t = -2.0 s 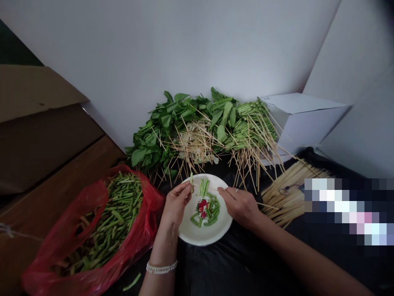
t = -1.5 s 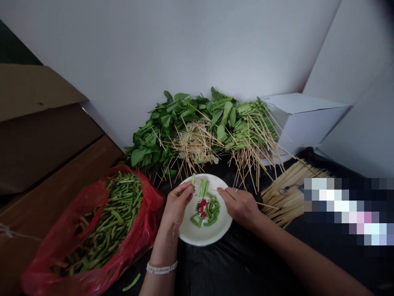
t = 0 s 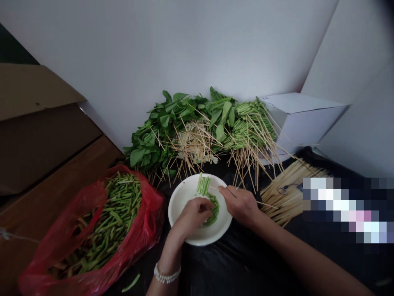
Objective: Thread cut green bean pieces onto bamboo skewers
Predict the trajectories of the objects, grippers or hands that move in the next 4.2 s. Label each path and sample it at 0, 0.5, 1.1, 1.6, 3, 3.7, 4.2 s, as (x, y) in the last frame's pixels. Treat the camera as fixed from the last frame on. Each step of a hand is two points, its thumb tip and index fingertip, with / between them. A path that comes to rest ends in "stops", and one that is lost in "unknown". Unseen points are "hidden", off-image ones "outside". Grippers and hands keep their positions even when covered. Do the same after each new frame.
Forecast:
cut green bean piece: hidden hidden (199, 198) (184, 187) (190, 185) stops
left hand: (212, 213)/(215, 210) (217, 219)/(218, 215) (203, 202)/(202, 202) (191, 190)/(186, 181) (190, 187)/(188, 181) (191, 188)/(190, 184) (191, 187)/(191, 183)

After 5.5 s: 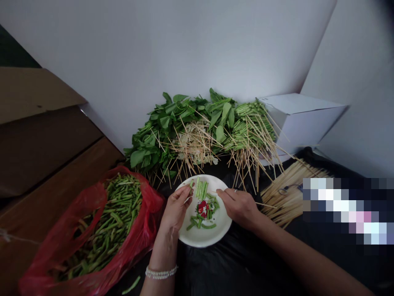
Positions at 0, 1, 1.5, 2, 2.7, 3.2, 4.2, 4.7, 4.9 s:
cut green bean piece: hidden hidden hidden hidden (200, 205) (191, 185) (192, 189) stops
left hand: (192, 189)/(192, 186) (193, 191)/(192, 189) (197, 192)/(195, 188) (207, 223)/(212, 222) (203, 205)/(204, 206) (191, 191)/(189, 186) (194, 191)/(191, 188) (194, 190)/(193, 188) (196, 190)/(194, 189)

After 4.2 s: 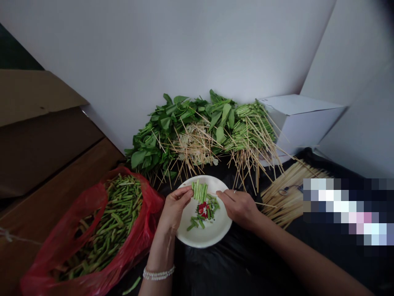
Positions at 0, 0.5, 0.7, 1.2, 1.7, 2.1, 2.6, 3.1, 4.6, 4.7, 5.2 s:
bamboo skewer with green bean pieces: (211, 194) (211, 194) (211, 194) (209, 191) (195, 178) (211, 138) (261, 128) (260, 131) hidden hidden hidden
cut green bean piece: (193, 189) (194, 190) (195, 190) (189, 184) (147, 170) (168, 109) hidden hidden hidden hidden hidden
left hand: (194, 192)/(191, 188) (194, 190)/(193, 189) (196, 190)/(195, 190) (196, 191)/(193, 186) (156, 176)/(149, 173) (185, 192)/(180, 181) (190, 198)/(190, 192) (190, 198)/(191, 193) (269, 212)/(272, 215) (270, 206)/(273, 208) (265, 190)/(266, 190)
right hand: (222, 199)/(217, 194) (221, 199)/(217, 195) (222, 199)/(217, 195) (223, 198)/(217, 190) (230, 187)/(225, 182) (252, 176)/(247, 171) (279, 156)/(276, 155) (279, 156)/(276, 157) (295, 150)/(297, 143) stops

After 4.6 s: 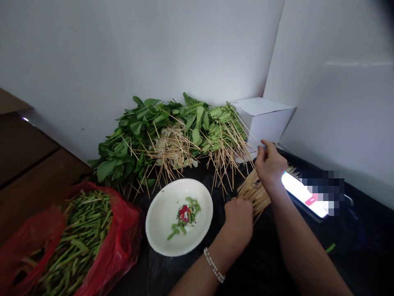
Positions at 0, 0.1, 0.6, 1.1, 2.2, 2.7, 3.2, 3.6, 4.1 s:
pair of bamboo skewers: hidden hidden hidden hidden (216, 191) (226, 189) (225, 192) stops
left hand: (244, 207)/(248, 210) (245, 201)/(249, 202) (241, 187)/(242, 186) (244, 189)/(244, 188) (188, 198)/(193, 190) (77, 235)/(87, 229) (106, 232)/(104, 216) (75, 223)/(82, 216) (77, 221)/(80, 205)
right hand: (260, 148)/(262, 141) (260, 148)/(262, 141) (260, 148)/(261, 141) (261, 147)/(261, 141) (206, 196)/(200, 186) (214, 187)/(208, 179) (212, 189)/(208, 181) stops

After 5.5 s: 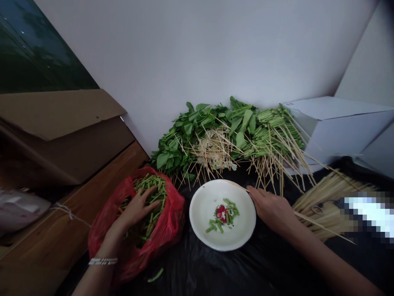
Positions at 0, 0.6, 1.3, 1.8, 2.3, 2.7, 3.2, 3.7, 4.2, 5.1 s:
pair of bamboo skewers: (270, 200) (270, 201) (270, 200) (273, 200) (276, 199) (278, 208) (274, 199) (261, 203) (261, 203) (260, 209)
handful of cut green beans: (145, 207) (139, 195) (140, 181) (230, 200) (240, 210) stops
cut green bean piece: hidden hidden hidden hidden hidden hidden (224, 194) (214, 191) (213, 191) (230, 198)
left hand: (158, 200)/(157, 186) (147, 192)/(144, 187) (147, 182)/(146, 175) (228, 204)/(232, 196) (218, 195)/(223, 196) (228, 210)/(227, 209) (226, 197)/(227, 194) (215, 192)/(215, 187) (214, 192)/(214, 187) (233, 203)/(230, 201)
right hand: (251, 196)/(248, 189) (250, 195)/(248, 190) (251, 195)/(249, 189) (251, 194)/(249, 188) (262, 193)/(259, 192) (265, 198)/(259, 194) (258, 192)/(254, 189) (248, 203)/(240, 194) (248, 203)/(239, 194) (244, 208)/(238, 200)

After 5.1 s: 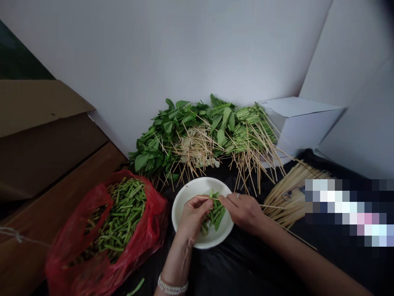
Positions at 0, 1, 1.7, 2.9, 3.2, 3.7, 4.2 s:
cut green bean piece: hidden hidden (193, 190) (196, 194) (206, 200) (214, 196) (214, 196)
left hand: (213, 202)/(211, 200) (217, 211)/(220, 205) (194, 194)/(194, 189) (198, 196)/(198, 193) (207, 203)/(207, 201) (191, 199)/(194, 195) (198, 208)/(201, 206)

